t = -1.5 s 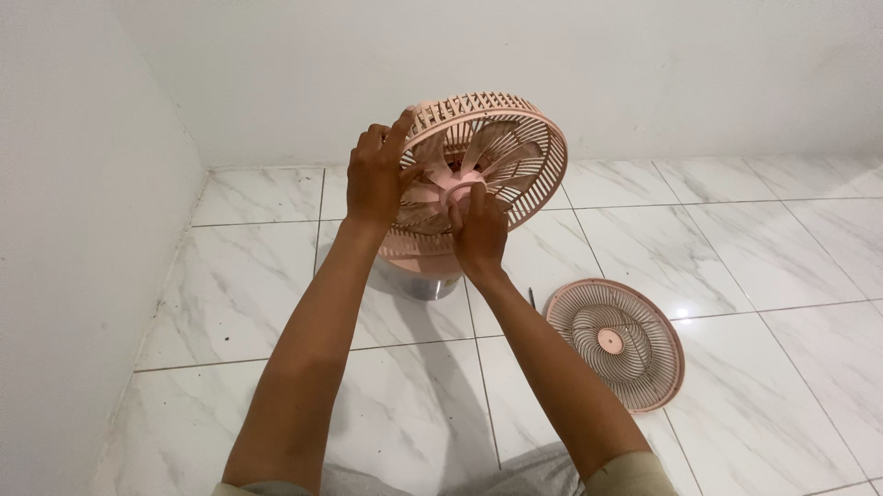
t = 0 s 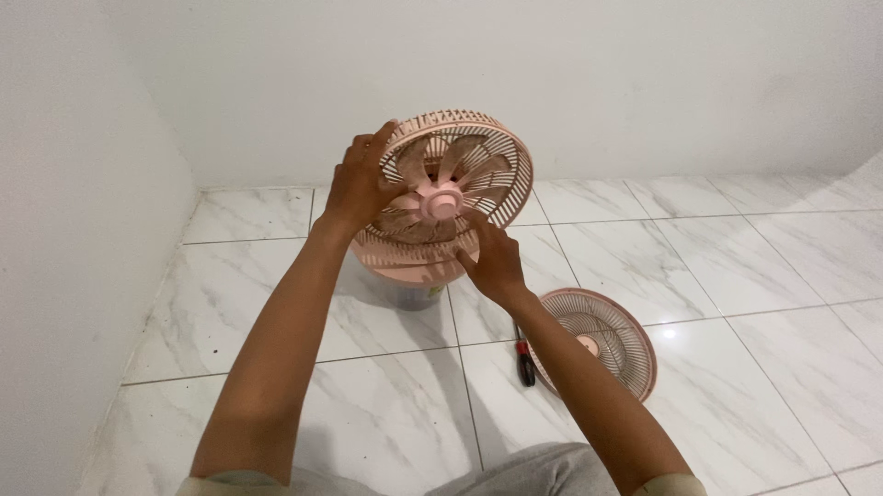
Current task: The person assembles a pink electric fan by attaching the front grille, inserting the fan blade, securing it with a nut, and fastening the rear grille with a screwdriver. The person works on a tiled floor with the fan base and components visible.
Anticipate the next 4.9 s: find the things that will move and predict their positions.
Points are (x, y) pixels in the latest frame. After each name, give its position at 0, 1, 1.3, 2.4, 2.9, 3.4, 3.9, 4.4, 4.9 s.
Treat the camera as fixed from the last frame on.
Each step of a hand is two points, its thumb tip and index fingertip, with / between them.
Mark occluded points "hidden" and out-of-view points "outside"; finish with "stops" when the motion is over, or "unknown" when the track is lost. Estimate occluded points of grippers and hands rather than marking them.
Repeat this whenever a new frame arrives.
pink round front fan grille: (593, 346) (593, 346) (593, 346) (592, 358) (591, 358) (610, 343) (604, 336) (552, 343) (476, 312)
left hand: (410, 191)/(394, 123) (456, 288)/(448, 244) (484, 315)/(480, 273) (536, 365)/(524, 354) (537, 369)/(525, 354) (564, 357)/(556, 330) (558, 328)/(567, 292) (498, 344)/(477, 328) (416, 308)/(393, 311)
right hand: (457, 253)/(466, 213) (511, 298)/(525, 258) (532, 317)/(549, 279) (646, 402)/(664, 395) (650, 406)/(653, 405) (669, 398)/(667, 392) (662, 368)/(653, 365) (612, 338)/(596, 342) (579, 305)/(582, 287)

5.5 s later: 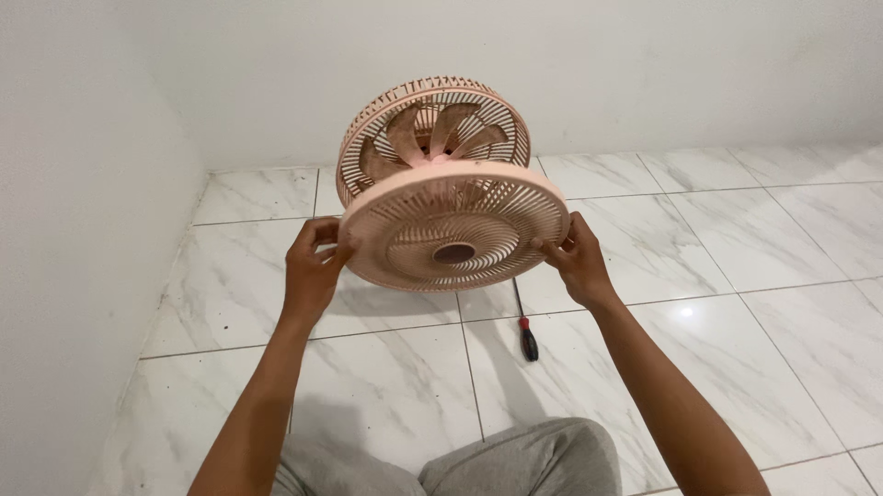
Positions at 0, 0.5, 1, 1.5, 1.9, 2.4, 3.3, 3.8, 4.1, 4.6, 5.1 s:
pink round front fan grille: (454, 229) (446, 199) (439, 181) (437, 176) stops
left hand: (357, 238)/(345, 225) (358, 231)/(346, 221) (354, 211)/(340, 209) (354, 205)/(337, 205) (354, 205)/(338, 204) (354, 202)/(337, 201) (341, 186)/(333, 185) (342, 188)/(334, 187) (345, 190)/(334, 188) (354, 172)/(337, 142) (347, 157)/(338, 144)
right hand: (535, 241)/(547, 234) (521, 202)/(539, 189) (510, 182)/(532, 171) (508, 178)/(531, 166) (506, 176)/(532, 165) (507, 177)/(525, 168) stops

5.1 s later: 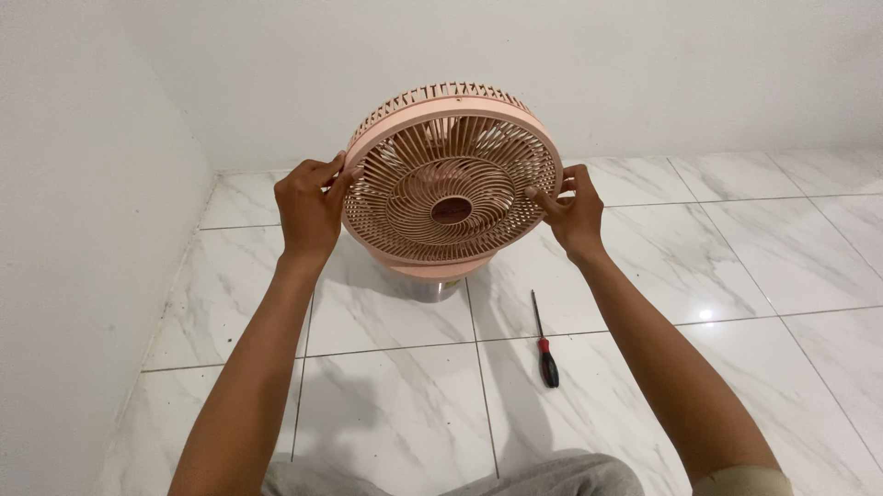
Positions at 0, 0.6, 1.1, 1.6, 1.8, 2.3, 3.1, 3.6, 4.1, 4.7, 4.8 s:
left hand: (355, 168)/(345, 153) (354, 170)/(346, 163) (353, 165)/(345, 155) (357, 172)/(345, 158) (357, 165)/(349, 155) (361, 178)/(347, 159) (370, 201)/(336, 179) (364, 206)/(339, 182) (363, 237)/(357, 232) (375, 242)/(364, 237) (380, 245)/(373, 241)
right hand: (527, 188)/(555, 182) (551, 154)/(553, 174) (547, 152)/(557, 176) (543, 143)/(553, 167) (546, 140)/(550, 167) (542, 146)/(553, 166) (538, 161)/(557, 180) (537, 171)/(556, 185) (536, 216)/(543, 200) (535, 217)/(542, 204) (529, 225)/(532, 203)

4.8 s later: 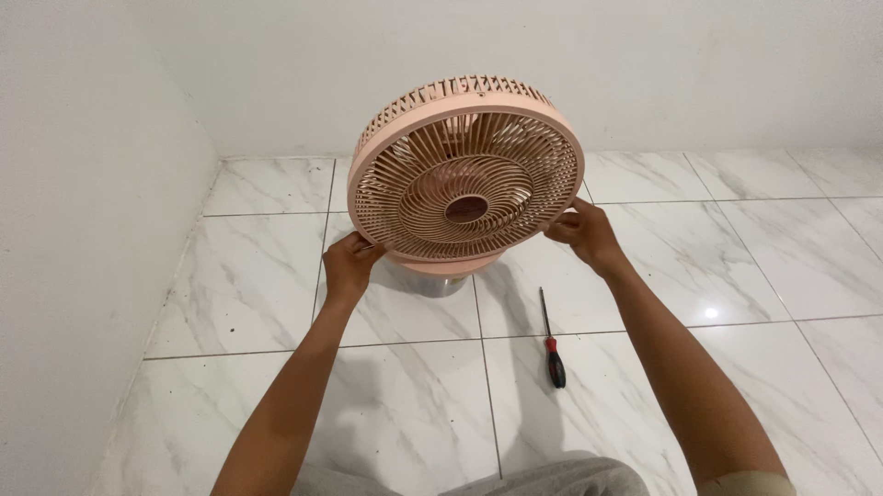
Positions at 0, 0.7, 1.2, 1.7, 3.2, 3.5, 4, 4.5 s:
pink round front fan grille: (465, 180) (468, 183) (465, 184) (465, 181) (470, 182) (467, 182) (475, 205) (475, 205)
left hand: (390, 243)/(383, 237) (393, 249)/(386, 246) (412, 253)/(405, 250) (411, 260)/(405, 255) (377, 153)/(364, 130) (377, 165)/(351, 132) (446, 241)/(420, 182) (508, 315)/(502, 262)
right hand: (545, 225)/(548, 202) (538, 231)/(538, 213) (529, 237)/(529, 218) (526, 238)/(525, 225) (574, 140)/(560, 131) (566, 156)/(581, 126) (545, 229)/(580, 171) (551, 294)/(583, 241)

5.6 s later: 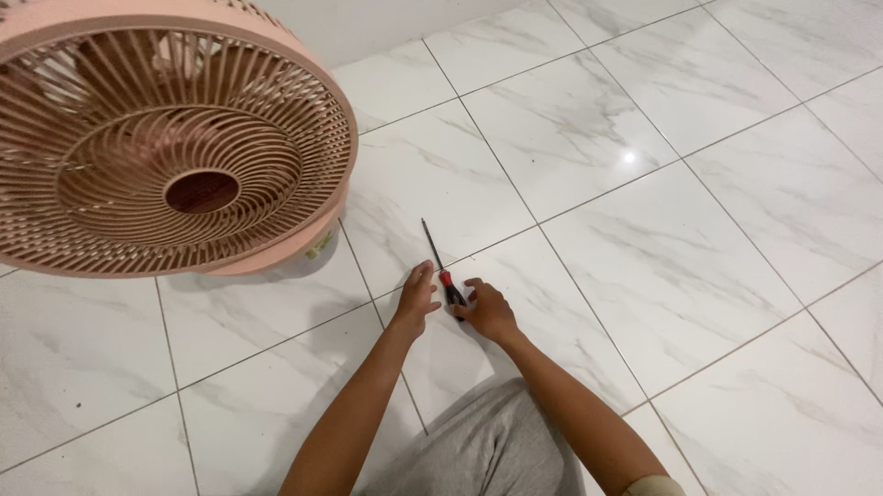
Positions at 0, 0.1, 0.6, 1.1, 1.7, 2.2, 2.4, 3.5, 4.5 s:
red and black screwdriver: (446, 277) (445, 278) (448, 282) (455, 271) (410, 263) (250, 146) outside outside outside
left hand: (429, 263)/(428, 265) (428, 261)/(428, 265) (432, 263)/(438, 272) (452, 258)/(454, 248) (377, 265)/(424, 215) (92, 127)/(59, 59) outside outside outside
right hand: (451, 310)/(469, 285) (452, 310)/(467, 288) (448, 316)/(460, 295) (450, 308)/(460, 284) (401, 321)/(419, 271) (358, 205)/(351, 141) outside unknown

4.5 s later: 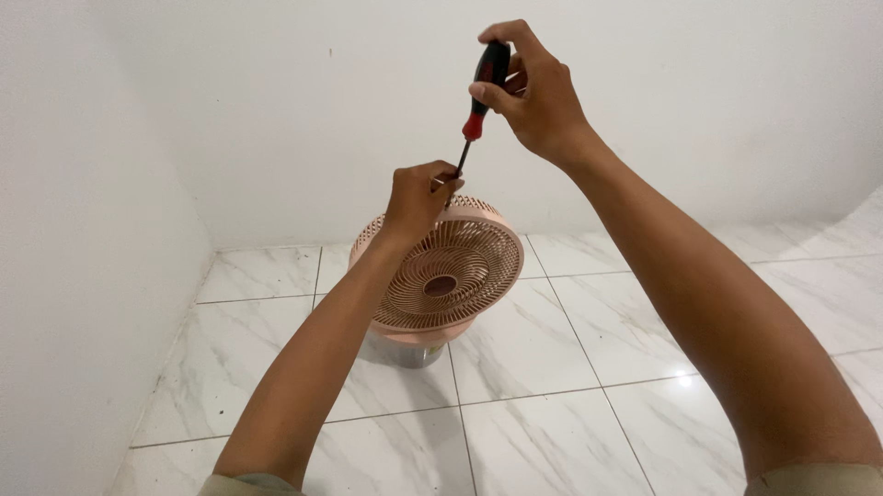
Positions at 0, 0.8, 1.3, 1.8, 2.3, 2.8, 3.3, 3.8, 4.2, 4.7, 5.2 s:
left hand: (461, 181)/(461, 177) (457, 192)/(457, 185) (455, 194)/(458, 189) stops
right hand: (472, 90)/(489, 44) (490, 59)/(500, 55) (497, 52)/(499, 35) (489, 67)/(517, 65) (509, 73)/(505, 48) (489, 70)/(538, 82) (494, 73)/(520, 72) (504, 82)/(515, 63) (469, 65)/(524, 79) (493, 80)/(511, 60) (488, 63)/(505, 56)

